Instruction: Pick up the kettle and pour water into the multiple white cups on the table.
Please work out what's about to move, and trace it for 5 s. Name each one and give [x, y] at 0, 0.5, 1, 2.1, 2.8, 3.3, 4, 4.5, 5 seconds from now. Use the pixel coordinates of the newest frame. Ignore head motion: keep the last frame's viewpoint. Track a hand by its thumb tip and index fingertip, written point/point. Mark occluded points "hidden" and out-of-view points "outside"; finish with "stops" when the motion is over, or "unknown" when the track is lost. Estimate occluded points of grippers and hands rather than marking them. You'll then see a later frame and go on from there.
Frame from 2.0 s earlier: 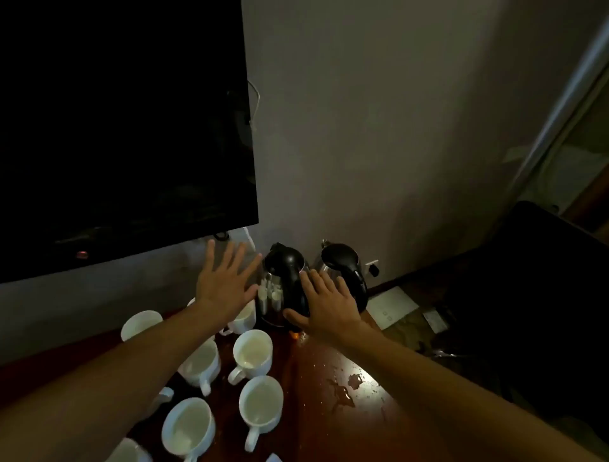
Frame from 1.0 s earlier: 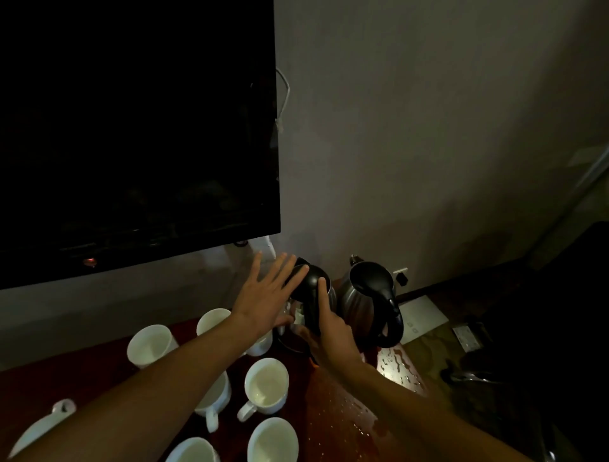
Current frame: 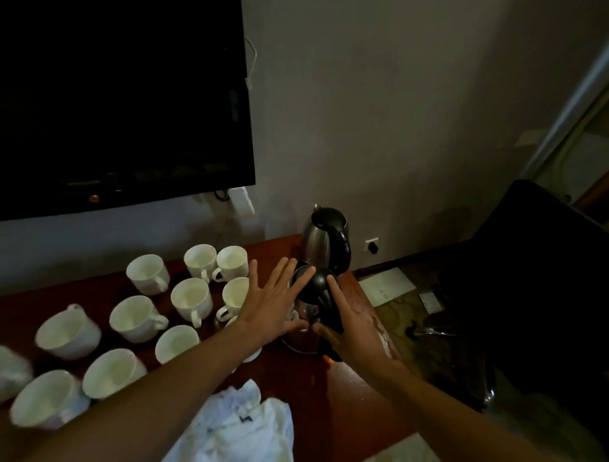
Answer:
steel kettle with black lid and orange switch: [310, 310] [329, 339] [326, 341] [318, 332] [317, 356] [314, 360] [322, 354] stops
white cup: [249, 351] [249, 351] [249, 351] [253, 345] [248, 338] [250, 344] [247, 349] [252, 354] [259, 356]
left hand: [309, 321]/[310, 264] [315, 345]/[303, 288] [268, 383]/[235, 334] [276, 358]/[242, 330] [272, 362]/[243, 311] [276, 361]/[243, 314] [274, 371]/[236, 325] [275, 379]/[241, 331] [284, 379]/[252, 336]
right hand: [312, 328]/[333, 275] [326, 356]/[344, 296] [327, 358]/[346, 298] [327, 342]/[330, 289] [335, 361]/[329, 306] [327, 363]/[317, 314] [323, 346]/[300, 307] [321, 344]/[295, 309] [315, 338]/[289, 304]

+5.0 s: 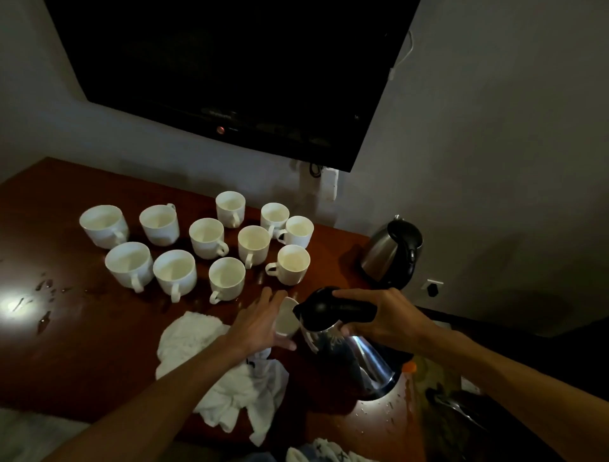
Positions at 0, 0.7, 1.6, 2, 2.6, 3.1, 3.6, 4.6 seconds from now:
steel kettle with black lid and orange switch: [348, 343] [348, 341] [343, 339] [345, 339] [345, 337] [344, 336] [341, 335] [331, 318]
white cup: [285, 318] [280, 315] [278, 320] [279, 321] [279, 321] [279, 320] [277, 319] [274, 296]
left hand: [297, 350]/[287, 299] [291, 343]/[280, 295] [290, 349]/[278, 301] [291, 350]/[278, 300] [290, 350]/[278, 301] [291, 348]/[278, 298] [292, 346]/[278, 298] [294, 323]/[273, 275]
right hand: [344, 327]/[334, 285] [341, 327]/[330, 285] [332, 322]/[318, 285] [331, 320]/[317, 284] [330, 316]/[312, 281] [330, 314]/[312, 282] [332, 320]/[316, 283] [343, 321]/[345, 278]

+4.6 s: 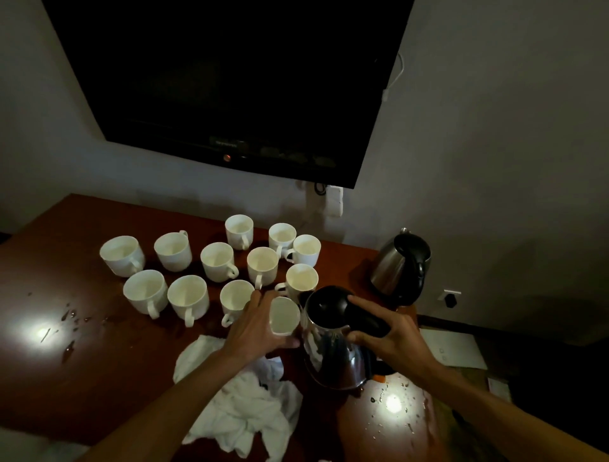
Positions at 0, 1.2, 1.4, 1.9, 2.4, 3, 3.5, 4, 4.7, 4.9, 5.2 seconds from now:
white cup: [283, 317] [247, 281] [215, 268] [106, 262] [15, 278] [10, 297] [2, 304] outside stops
left hand: [304, 343]/[281, 295] [277, 306]/[243, 259] [241, 291]/[206, 245] [120, 283]/[85, 241] [19, 291]/outside [11, 303]/outside [8, 311]/outside [40, 293]/[30, 284] [201, 247]/[199, 236] [227, 243]/[223, 223] [271, 244]/[267, 223]
right hand: [350, 341]/[351, 297] [282, 292]/[283, 250] [243, 277]/[245, 240] [71, 272]/[93, 228] outside/[17, 250] outside/[17, 266] [24, 288]/[46, 251] [146, 265]/[164, 236] [285, 265]/[304, 241] [310, 264]/[331, 241] [339, 266]/[357, 246]

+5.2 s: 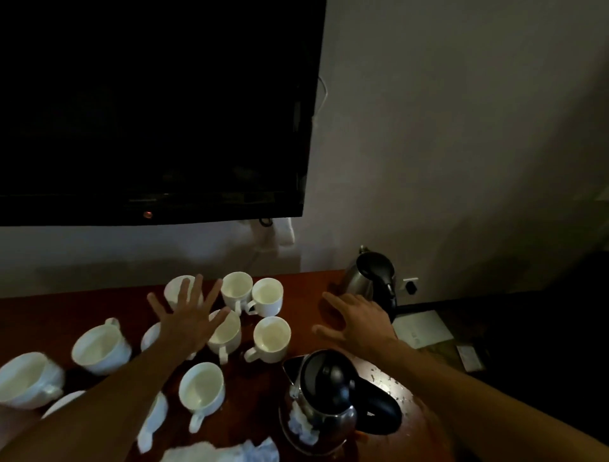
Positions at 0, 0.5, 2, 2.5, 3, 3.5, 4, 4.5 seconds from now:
steel kettle with black lid and orange switch: [325, 400] [325, 400] [319, 397] [321, 396] [329, 395] [319, 399] [312, 405] [316, 407]
white cup: [271, 339] [271, 339] [277, 342] [270, 337] [263, 379] [246, 417] [234, 427] [229, 434]
left hand: [229, 309]/[217, 282] [280, 331]/[273, 308] [288, 354]/[284, 323] [288, 348]/[264, 321] [281, 405]/[253, 347] [268, 443]/[236, 376] [251, 456]/[230, 383] outside/[221, 391]
right hand: [314, 325]/[325, 288] [336, 340]/[348, 305] [354, 411]/[343, 349] [357, 404]/[346, 346] [367, 404]/[348, 346] [342, 402]/[314, 348] [313, 413]/[279, 363] [297, 412]/[263, 378]

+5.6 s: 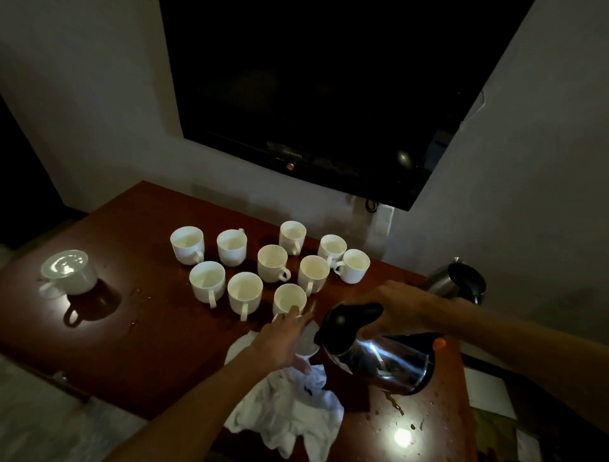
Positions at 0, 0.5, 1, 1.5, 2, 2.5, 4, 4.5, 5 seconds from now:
steel kettle with black lid and orange switch: [376, 350] [376, 343] [371, 341] [368, 341] [368, 340] [363, 341] [329, 328] [326, 323] [324, 321]
white cup: [305, 341] [303, 341] [303, 338] [301, 338] [301, 337] [298, 334] [209, 336] [167, 324] [148, 313]
left hand: [312, 373]/[310, 309] [312, 371]/[311, 313] [319, 368]/[312, 317] [310, 366]/[309, 319] [320, 364]/[312, 315] [310, 367]/[303, 317] [234, 355]/[203, 315] [193, 342]/[158, 305] [177, 326]/[137, 293]
right hand: [355, 327]/[336, 299] [350, 324]/[331, 296] [345, 322]/[327, 294] [340, 318]/[325, 293] [338, 318]/[323, 294] [344, 318]/[326, 289] [344, 319]/[334, 281] [338, 312]/[330, 275] [337, 312]/[328, 275]

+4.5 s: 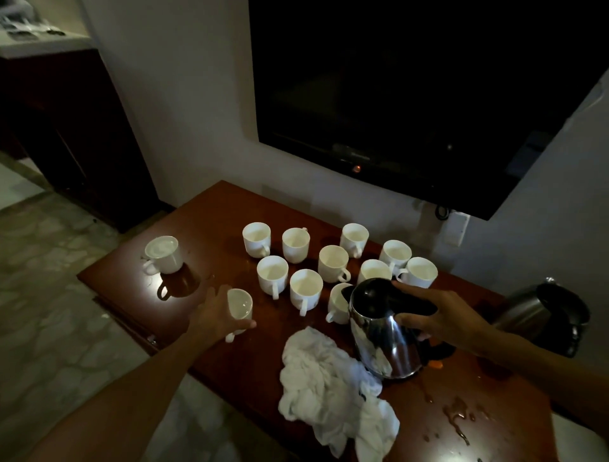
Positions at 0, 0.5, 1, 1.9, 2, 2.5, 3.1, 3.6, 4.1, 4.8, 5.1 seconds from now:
steel kettle with black lid and orange switch: [388, 329] [385, 326] [388, 328] [410, 341] [418, 344] [448, 354] [446, 350] [433, 346] [429, 354] [429, 346] [430, 347]
white cup: [238, 308] [223, 296] stops
white cup: [341, 303] [341, 303] [341, 303] [341, 303] [341, 303] [350, 303] [357, 304] [365, 324] [354, 328] stops
left hand: [258, 328]/[230, 291] [245, 311]/[214, 277] [255, 298]/[227, 268] [341, 315]/[336, 266] [352, 321]/[350, 269] [363, 324]/[358, 280] [365, 324]/[365, 286] [369, 346]/[377, 304] [358, 353]/[357, 304] [372, 358]/[358, 303] [370, 359]/[363, 300]
right hand: [402, 320]/[394, 280] [401, 319]/[393, 280] [404, 321]/[396, 282] [428, 336]/[426, 294] [436, 340]/[436, 297] [469, 351]/[467, 309] [464, 341]/[459, 300] [440, 328]/[430, 291] [412, 325]/[398, 292] [398, 318]/[386, 291] [400, 322]/[384, 294]

